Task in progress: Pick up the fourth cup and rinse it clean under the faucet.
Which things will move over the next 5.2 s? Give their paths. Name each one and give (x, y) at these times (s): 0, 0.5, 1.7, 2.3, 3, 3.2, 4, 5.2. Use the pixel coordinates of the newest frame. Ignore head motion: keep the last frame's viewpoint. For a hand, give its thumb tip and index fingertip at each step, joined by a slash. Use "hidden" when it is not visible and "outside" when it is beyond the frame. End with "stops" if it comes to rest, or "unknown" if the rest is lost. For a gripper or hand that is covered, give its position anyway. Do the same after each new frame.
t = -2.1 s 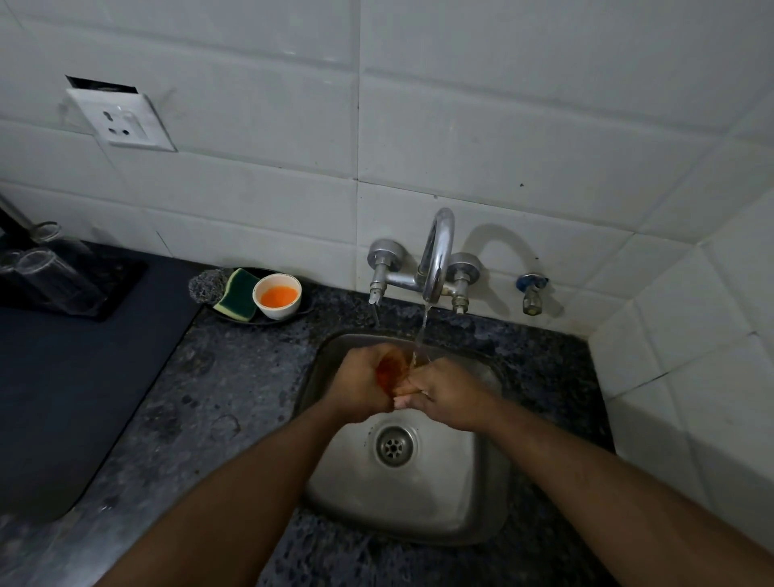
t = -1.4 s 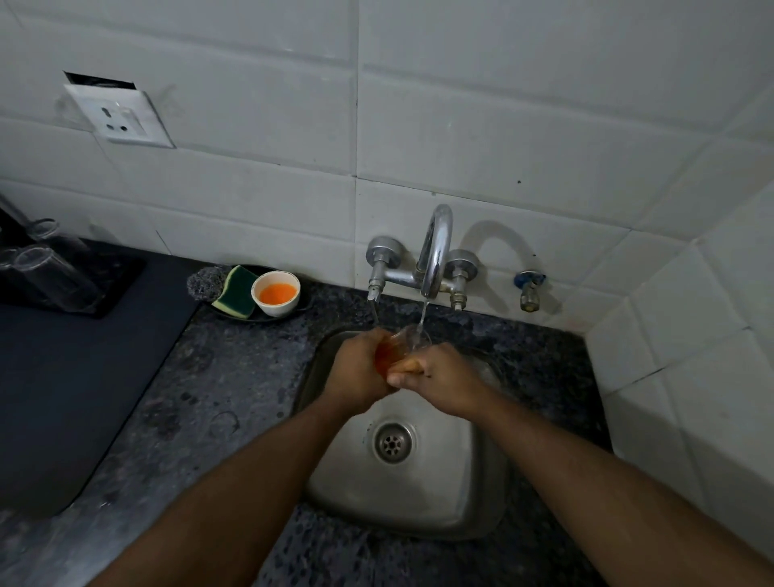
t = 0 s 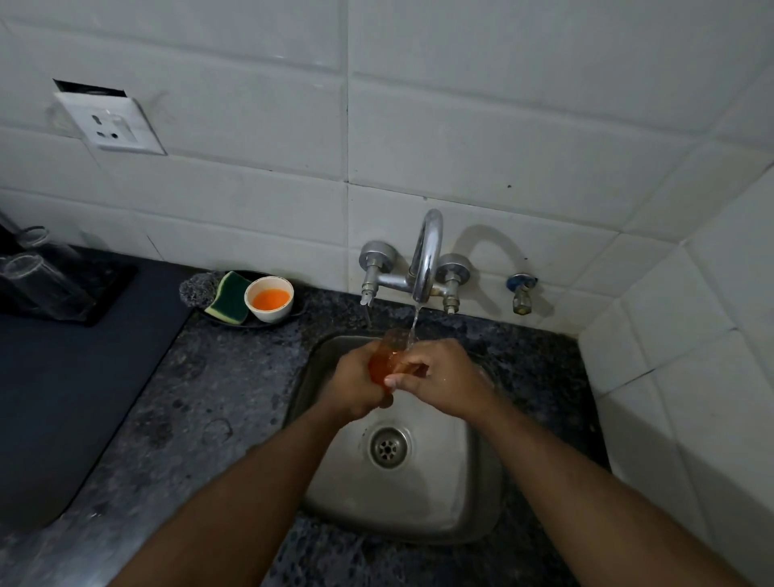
clear drinking glass: (392, 358) (392, 377) (411, 399) (385, 373) (378, 365) (386, 365) (381, 373) (380, 383)
left hand: (388, 401)/(397, 364) (391, 406)/(407, 370) (385, 360)/(409, 377) (373, 358)/(388, 381) (369, 359)/(385, 376) (374, 348)/(393, 363) (368, 361)/(382, 369) (374, 366)/(388, 377)
right hand: (386, 381)/(396, 374) (383, 391)/(403, 348) (398, 369)/(392, 384) (391, 369)/(406, 362) (380, 393)/(373, 370) (381, 384)/(370, 369) (373, 395)/(369, 386) (378, 403)/(376, 387)

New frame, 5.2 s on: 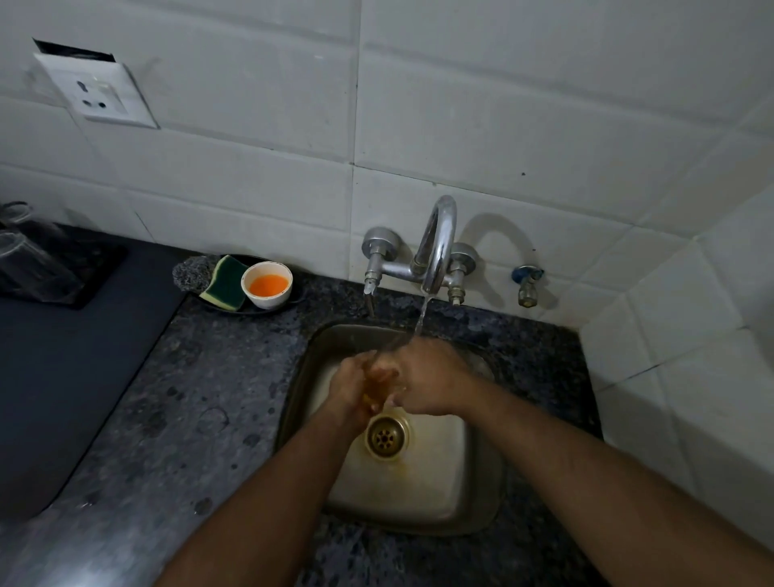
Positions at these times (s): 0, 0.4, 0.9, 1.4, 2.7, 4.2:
clear drinking glass: (383, 374) (387, 367) (385, 369) (393, 363) (414, 406) (397, 375)
left hand: (376, 357)/(391, 369) (379, 341)/(397, 364) (366, 343)/(397, 369) (374, 356)/(399, 373) (395, 349)/(417, 363) (388, 353)/(392, 364)
right hand: (381, 395)/(380, 379) (396, 390)/(382, 375) (390, 389)/(372, 375) (387, 383)/(385, 365) (395, 391)/(395, 380) (387, 367)/(394, 351)

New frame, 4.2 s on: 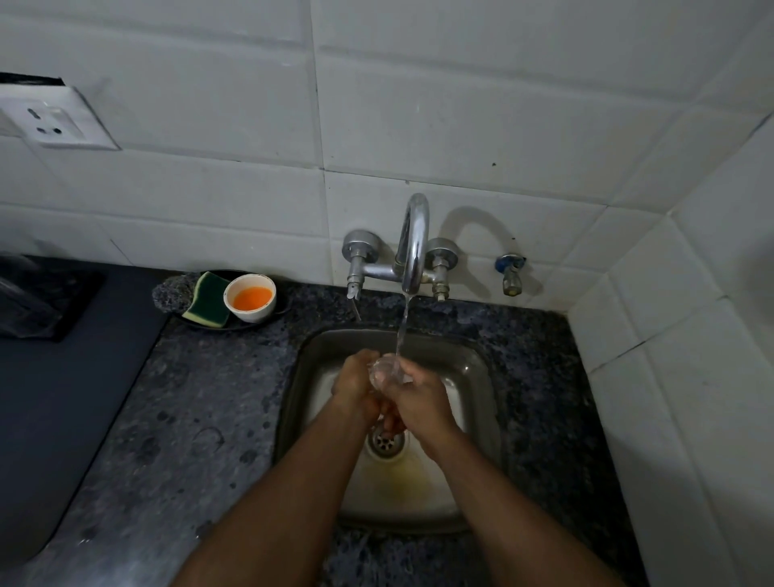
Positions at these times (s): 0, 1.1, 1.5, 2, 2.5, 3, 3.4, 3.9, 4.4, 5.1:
clear drinking glass: (388, 378) (366, 361) (371, 364) (386, 375) (392, 380) (400, 380) (402, 391) (391, 360) (398, 377) (395, 359)
left hand: (378, 356)/(384, 366) (398, 353)/(392, 353) (397, 350)/(392, 353) (394, 343)/(394, 349) (397, 338)/(385, 350) (400, 337)/(387, 353) (401, 331)/(391, 351) (374, 331)/(392, 346) (378, 337)/(407, 348) (362, 308)/(349, 312)
right hand: (377, 371)/(383, 354) (390, 366)/(395, 382) (393, 365)/(397, 381) (403, 361)/(385, 382) (398, 358)/(392, 382) (388, 366)/(396, 388) (397, 355)/(386, 388) (391, 346)/(374, 355) (391, 382)/(387, 379) (376, 389)/(402, 348)

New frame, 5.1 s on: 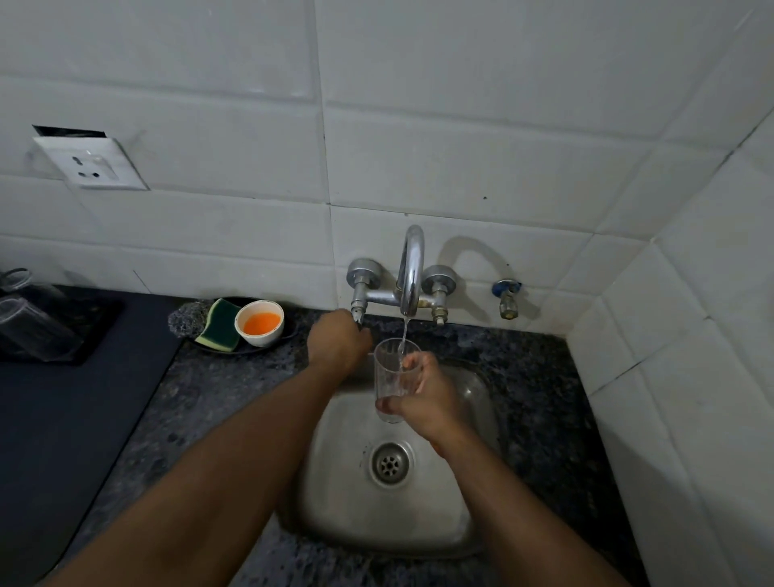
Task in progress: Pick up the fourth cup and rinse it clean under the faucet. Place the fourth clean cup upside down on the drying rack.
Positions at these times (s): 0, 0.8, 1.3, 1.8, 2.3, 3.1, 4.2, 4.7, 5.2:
clear drinking glass: (395, 379) (401, 374) (389, 373) (386, 362) (388, 422) (372, 430) (214, 448) (50, 370) (45, 298)
left hand: (364, 331)/(352, 335) (353, 324)/(345, 315) (347, 317)/(336, 292) (347, 319)/(338, 284) (349, 331)/(352, 286) (334, 358)/(356, 308) (225, 494)/(217, 438) (58, 419)/(28, 406) (71, 402)/(2, 376)
right hand: (377, 408)/(402, 369) (383, 397)/(408, 361) (374, 398)/(399, 360) (370, 385)/(397, 354) (368, 428)/(397, 421) (385, 434)/(392, 406) (217, 477)/(231, 430) (56, 391)/(67, 353) (52, 313)/(60, 285)

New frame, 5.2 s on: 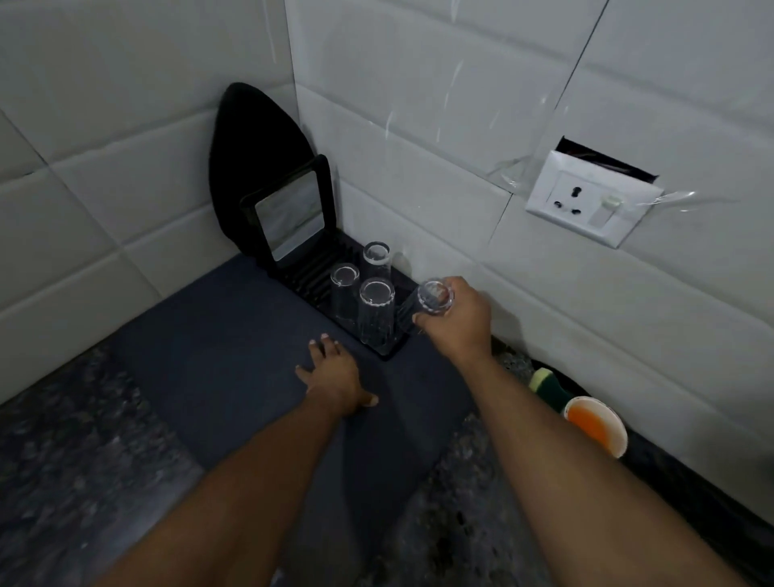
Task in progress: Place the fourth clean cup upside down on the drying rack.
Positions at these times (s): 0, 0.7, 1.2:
clear drinking glass: (426, 307) (405, 279) (409, 284)
left hand: (374, 404)/(329, 339) (370, 406)/(328, 340) (370, 399)/(339, 356)
right hand: (416, 319)/(433, 294) (399, 292)/(412, 272) (421, 336)/(435, 293)

